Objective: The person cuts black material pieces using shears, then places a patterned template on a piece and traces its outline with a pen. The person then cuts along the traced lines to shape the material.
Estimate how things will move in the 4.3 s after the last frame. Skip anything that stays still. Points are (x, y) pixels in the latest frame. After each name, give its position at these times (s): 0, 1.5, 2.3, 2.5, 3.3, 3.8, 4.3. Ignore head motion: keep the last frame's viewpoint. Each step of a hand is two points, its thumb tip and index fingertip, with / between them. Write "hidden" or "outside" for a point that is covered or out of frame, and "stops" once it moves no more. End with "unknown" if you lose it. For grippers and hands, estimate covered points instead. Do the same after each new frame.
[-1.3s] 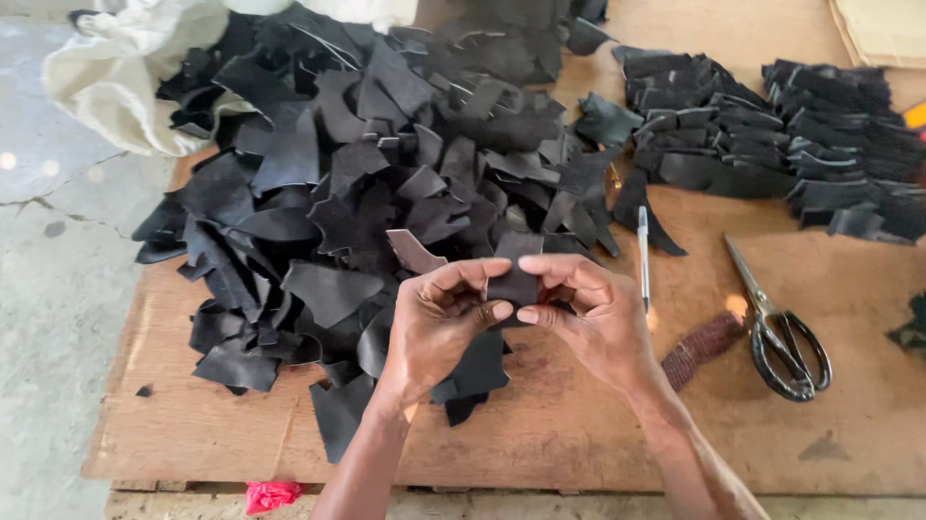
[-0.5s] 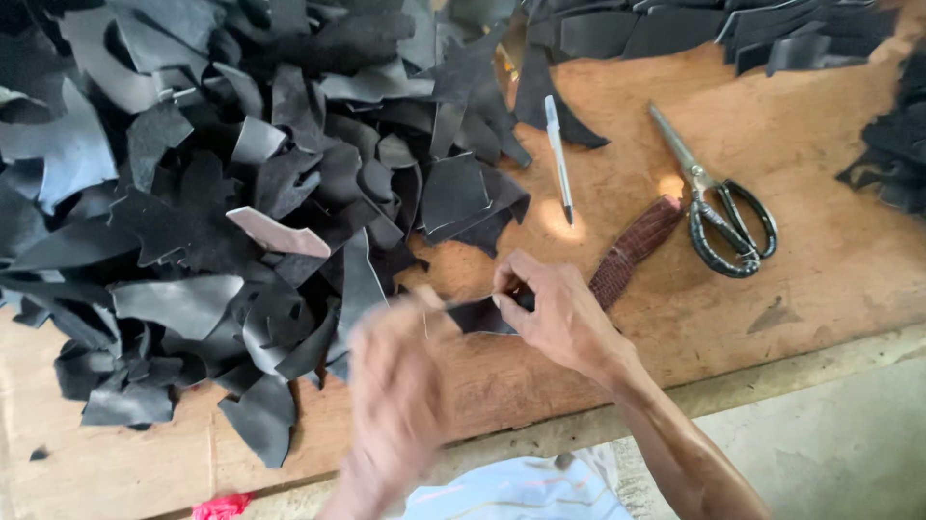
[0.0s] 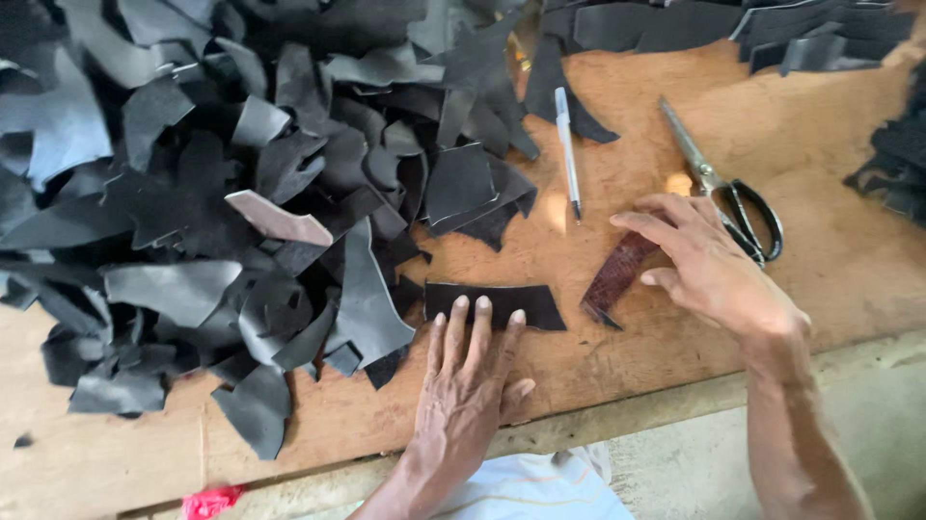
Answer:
black leather strip: (495, 305) (473, 289) stops
reddish-brown patterned template: (622, 269) (622, 269) (545, 295) (548, 297) (525, 291) (521, 289) (514, 290)
tiny black leather sliver: (603, 316) (639, 288) hidden hidden hidden hidden hidden
left hand: (529, 383)/(517, 316) (521, 382)/(513, 326) (507, 381)/(497, 328) (504, 384)/(488, 326) (488, 373)/(466, 315) (486, 370)/(463, 313) (487, 373)/(454, 312)
right hand: (648, 287)/(618, 225) (637, 312)/(635, 306) (573, 338)/(559, 288) (589, 326)/(577, 286) (563, 329)/(554, 281) stops

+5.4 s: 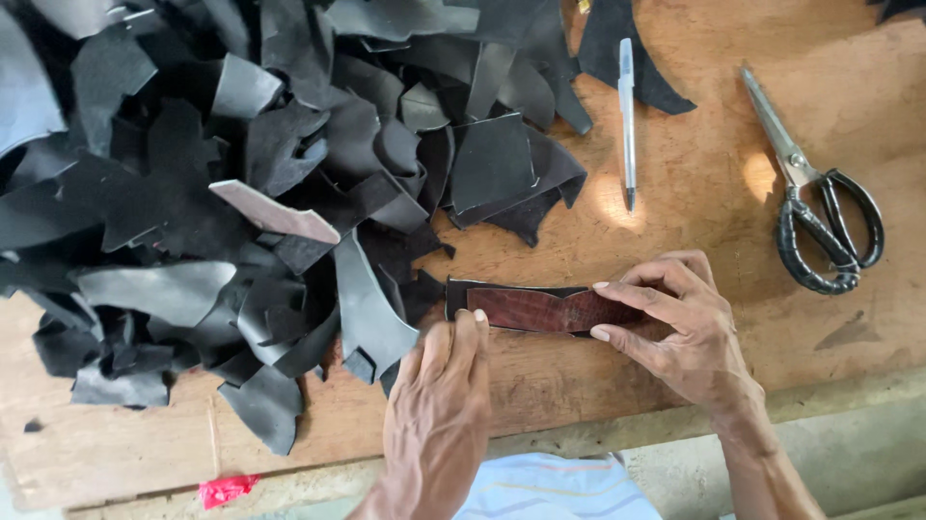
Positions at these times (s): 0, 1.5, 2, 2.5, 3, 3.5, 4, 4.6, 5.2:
black leather strip: (503, 290) (503, 290) (503, 290) (517, 297) stops
large gray-black triangular leather scrap: (370, 315) (307, 330) (345, 328) stops
left hand: (461, 386)/(468, 315) (411, 355)/(405, 325) (436, 390)/(467, 320) (497, 387)/(514, 324) (506, 381)/(506, 322) (490, 382)/(492, 326) (490, 383)/(490, 330) (459, 379)/(461, 316) (477, 397)/(497, 333)
right hand: (599, 336)/(603, 288) (585, 368)/(561, 327) (594, 361)/(560, 323) (611, 337)/(599, 315) (616, 331)/(611, 309) (615, 327)/(608, 302) stops

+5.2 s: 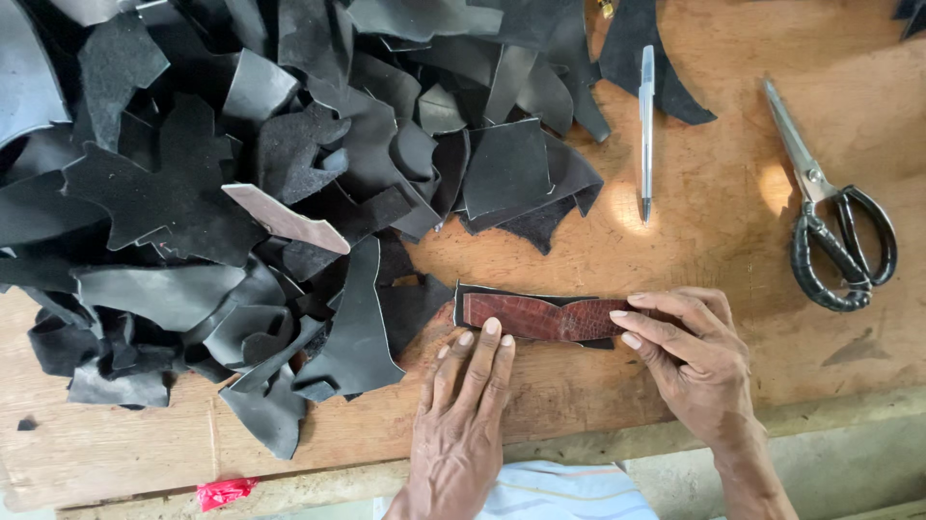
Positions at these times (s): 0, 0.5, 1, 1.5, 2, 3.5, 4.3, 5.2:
left hand: (482, 404)/(505, 340) (503, 398)/(500, 340) (504, 395)/(501, 342) (504, 395)/(499, 341) (505, 393)/(500, 341) (504, 392)/(497, 340) (536, 389)/(534, 329) (542, 386)/(566, 330)
right hand: (627, 336)/(619, 312) (622, 337)/(616, 313) (622, 339)/(616, 313) (622, 337)/(617, 313) (622, 338)/(616, 312) (622, 338)/(616, 313) (622, 337)/(616, 310) (620, 342)/(630, 295)

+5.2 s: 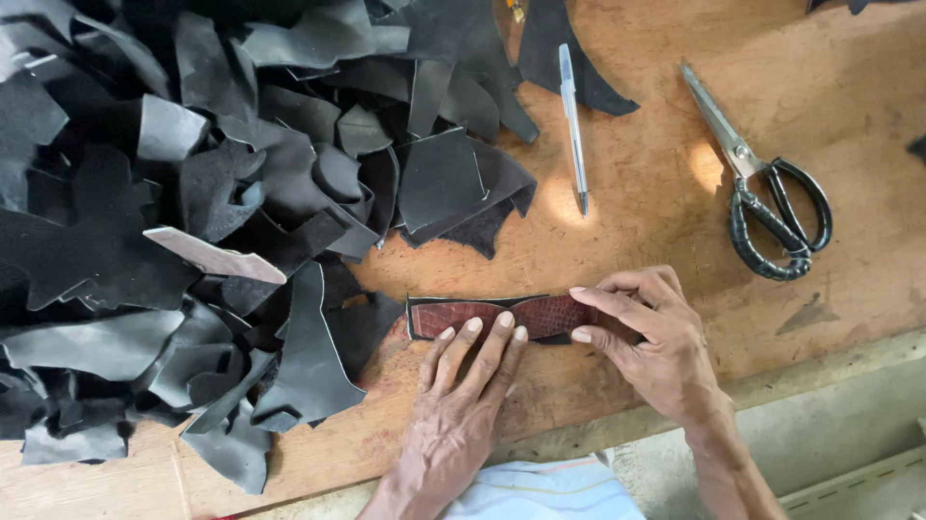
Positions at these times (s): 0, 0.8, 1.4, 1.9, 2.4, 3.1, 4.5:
left hand: (505, 389)/(520, 331) (474, 397)/(511, 329) (465, 392)/(486, 336) (461, 396)/(484, 339) (470, 400)/(487, 338) (453, 399)/(482, 338) (520, 378)/(531, 323)
right hand: (574, 337)/(577, 289) (568, 343)/(574, 295) (564, 316)/(574, 294) (568, 316)/(575, 296) (566, 314)/(573, 293) (565, 317)/(576, 297) (576, 326)/(580, 299)

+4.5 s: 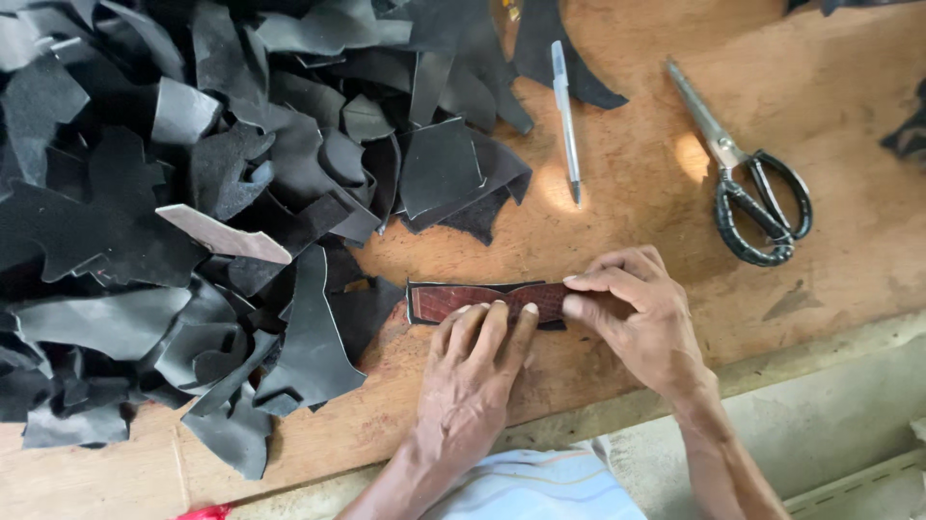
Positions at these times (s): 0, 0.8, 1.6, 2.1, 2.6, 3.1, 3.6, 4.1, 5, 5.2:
black leather scrap with tabs: hidden (336, 196) (336, 196) (336, 196) (336, 196) (336, 196) (336, 196) (345, 197) (647, 294) (628, 297)
squarish black leather scrap: (440, 166) (440, 166) (440, 166) (440, 166) (431, 206) (466, 181) (459, 204) stops
left hand: (517, 361)/(527, 307) (532, 342)/(531, 316) (532, 327)/(519, 326) (533, 331)/(517, 330) (527, 329)/(522, 326) (526, 330)/(516, 329) (528, 327)/(522, 319) (528, 332)/(522, 323) (534, 320)/(532, 286) (534, 314)/(530, 287)
right hand: (571, 311)/(574, 284) (502, 169)/(505, 138) (507, 156)/(514, 145) (480, 187)/(464, 136) (427, 232)/(431, 181) (480, 192)/(464, 145) (446, 204)/(424, 163) (368, 220)/(370, 211) (669, 278)/(635, 257) (656, 280)/(663, 222)

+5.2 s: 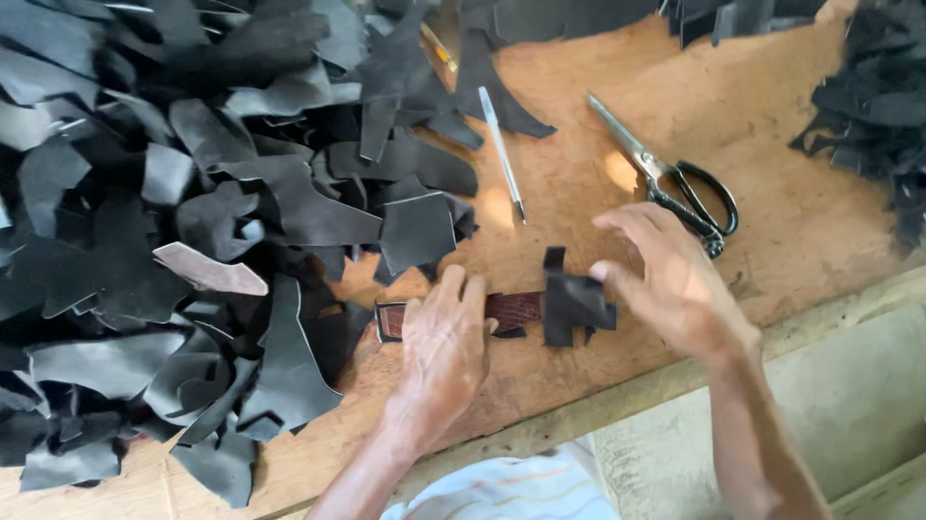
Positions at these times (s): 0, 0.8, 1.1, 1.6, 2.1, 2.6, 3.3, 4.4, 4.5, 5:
black leather scrap with tabs: (574, 299) (581, 282) (543, 286) (543, 289) (542, 292) (542, 292) (535, 295) (534, 299) (534, 299) (545, 298)
left hand: (492, 323)/(485, 297) (491, 326)/(494, 300) (484, 327)/(489, 296) (487, 326)/(486, 297) (487, 328)/(493, 305) (474, 347)/(507, 301) (475, 360)/(501, 304) (483, 367)/(511, 311) (482, 367)/(511, 309) (480, 356)/(512, 305)
right hand: (596, 281)/(596, 229) (601, 303)/(595, 259) (563, 311)/(560, 259) (572, 310)/(566, 264) (567, 313)/(566, 266) (568, 314)/(562, 269) (532, 320)/(511, 293) (517, 278)/(529, 269) (517, 281)/(528, 271) (550, 339)/(549, 270)

